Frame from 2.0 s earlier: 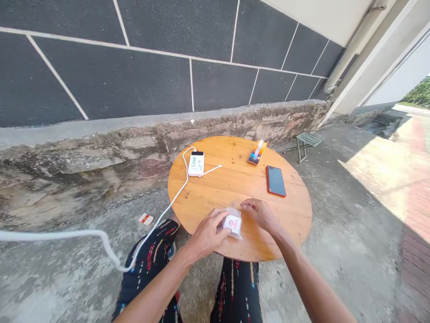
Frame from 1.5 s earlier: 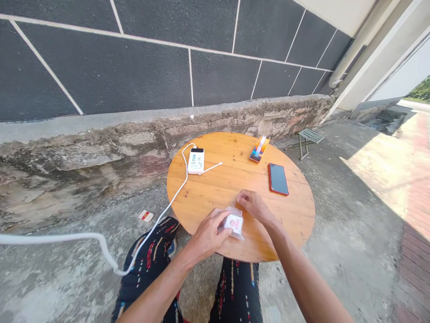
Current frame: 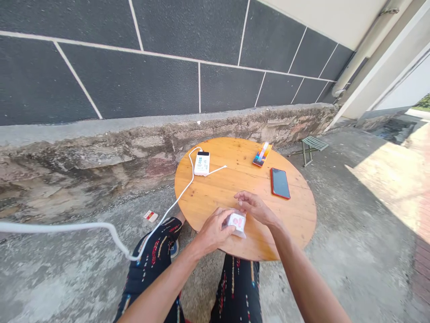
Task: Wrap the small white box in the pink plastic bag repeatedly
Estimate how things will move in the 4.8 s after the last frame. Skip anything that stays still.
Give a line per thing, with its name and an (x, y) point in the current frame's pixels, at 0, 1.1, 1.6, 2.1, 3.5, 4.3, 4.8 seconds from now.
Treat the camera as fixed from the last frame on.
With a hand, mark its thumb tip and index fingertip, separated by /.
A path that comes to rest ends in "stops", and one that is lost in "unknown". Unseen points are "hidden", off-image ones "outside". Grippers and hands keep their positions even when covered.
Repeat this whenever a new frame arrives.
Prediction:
left hand: (231, 228)/(238, 212) (232, 226)/(235, 214) (229, 236)/(230, 207) (228, 234)/(232, 208) (220, 228)/(228, 208) (221, 229)/(228, 209) (223, 231)/(230, 209)
right hand: (239, 203)/(236, 199) (244, 244)/(228, 224) (239, 245)/(248, 210) (233, 236)/(239, 211) (235, 242)/(248, 212) (232, 238)/(244, 210) (231, 239)/(244, 211)

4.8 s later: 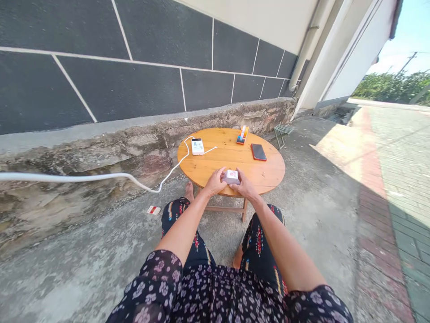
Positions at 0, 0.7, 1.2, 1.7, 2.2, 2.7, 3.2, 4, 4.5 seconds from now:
left hand: (224, 183)/(226, 167) (226, 183)/(227, 167) (227, 182)/(229, 167) (226, 181)/(226, 164) (225, 182)/(227, 165) (227, 177)/(226, 159) stops
right hand: (231, 185)/(236, 168) (232, 185)/(234, 167) (233, 181)/(232, 167) (234, 181)/(236, 163) (233, 180)/(235, 165) (237, 176)/(239, 161) stops

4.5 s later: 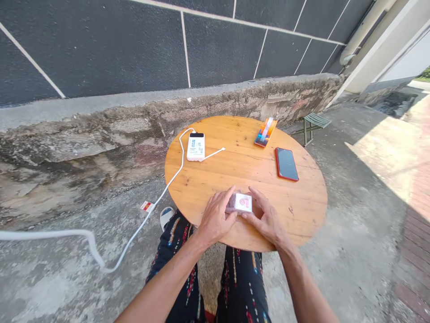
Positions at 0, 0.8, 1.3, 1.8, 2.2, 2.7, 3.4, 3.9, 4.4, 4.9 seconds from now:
right hand: (245, 213)/(250, 188) (255, 212)/(260, 189) (246, 216)/(254, 188) (247, 214)/(253, 189) (247, 214)/(253, 189) (259, 207)/(257, 194) (250, 203)/(245, 200) (248, 200)/(244, 200) (248, 197)/(247, 201) (250, 185)/(248, 189)

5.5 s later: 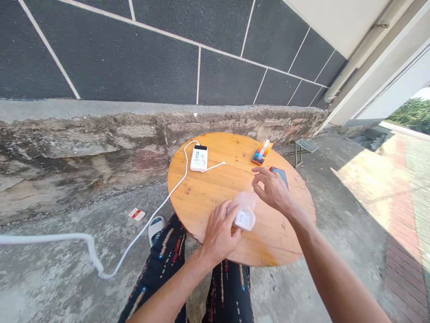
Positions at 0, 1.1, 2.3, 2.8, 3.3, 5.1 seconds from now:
small white box: (244, 220) (243, 223) (261, 222) stops
pink plastic bag: (244, 213) (245, 208) (248, 209) (247, 208) (248, 205) (240, 206)
left hand: (235, 229)/(242, 206) (237, 225)/(236, 213) (234, 193)/(235, 190) (238, 184)/(237, 187) (244, 200)/(237, 197) (229, 225)/(230, 219)
right hand: (257, 184)/(255, 187) (262, 169)/(259, 173) (272, 204)/(273, 213) (259, 188)/(259, 191) (267, 186)/(265, 193) (256, 234)/(252, 238)

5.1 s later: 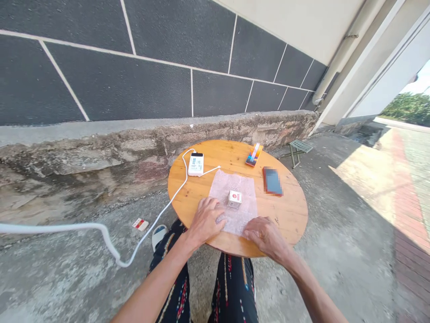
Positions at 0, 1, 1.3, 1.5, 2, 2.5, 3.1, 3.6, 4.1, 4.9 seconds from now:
small white box: (234, 199) (277, 205) stops
left hand: (224, 220)/(224, 215) (224, 224)/(226, 217) (224, 224)/(226, 217) (223, 223)/(225, 213) (223, 205)/(230, 196) (220, 215)/(227, 207) (218, 220)/(222, 205) stops
right hand: (248, 226)/(246, 231) (280, 210)/(275, 194) (278, 213)/(273, 199) (257, 219)/(251, 209) (236, 207)/(232, 197) (234, 217)/(230, 207) (244, 218)/(240, 209) (248, 216)/(246, 209) (234, 223)/(235, 211) (234, 224)/(234, 211)

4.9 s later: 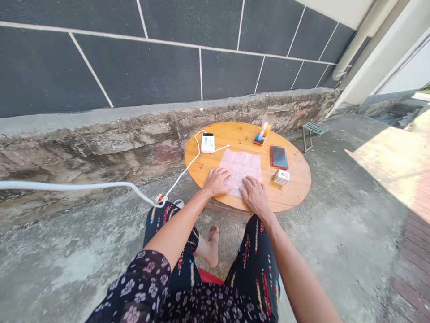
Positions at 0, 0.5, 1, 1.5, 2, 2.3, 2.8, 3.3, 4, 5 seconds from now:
small white box: (282, 178) (282, 178) (282, 178) (282, 178) (282, 178) (282, 178) (282, 178) (281, 177) (237, 169) (238, 170)
left hand: (229, 186)/(232, 175) (228, 186)/(232, 175) (228, 186)/(233, 175) (227, 186)/(233, 175) (232, 183)/(238, 176) (230, 183)/(235, 177) (230, 182)/(236, 176) (225, 176)/(229, 173) stops
right hand: (242, 188)/(242, 179) (242, 188)/(243, 179) (242, 188)/(244, 180) (244, 188)/(244, 180) (244, 187)/(244, 179) (259, 190)/(257, 186) (246, 166)/(242, 165) (284, 181)/(282, 168) (242, 171)/(237, 160) (243, 173)/(239, 162)

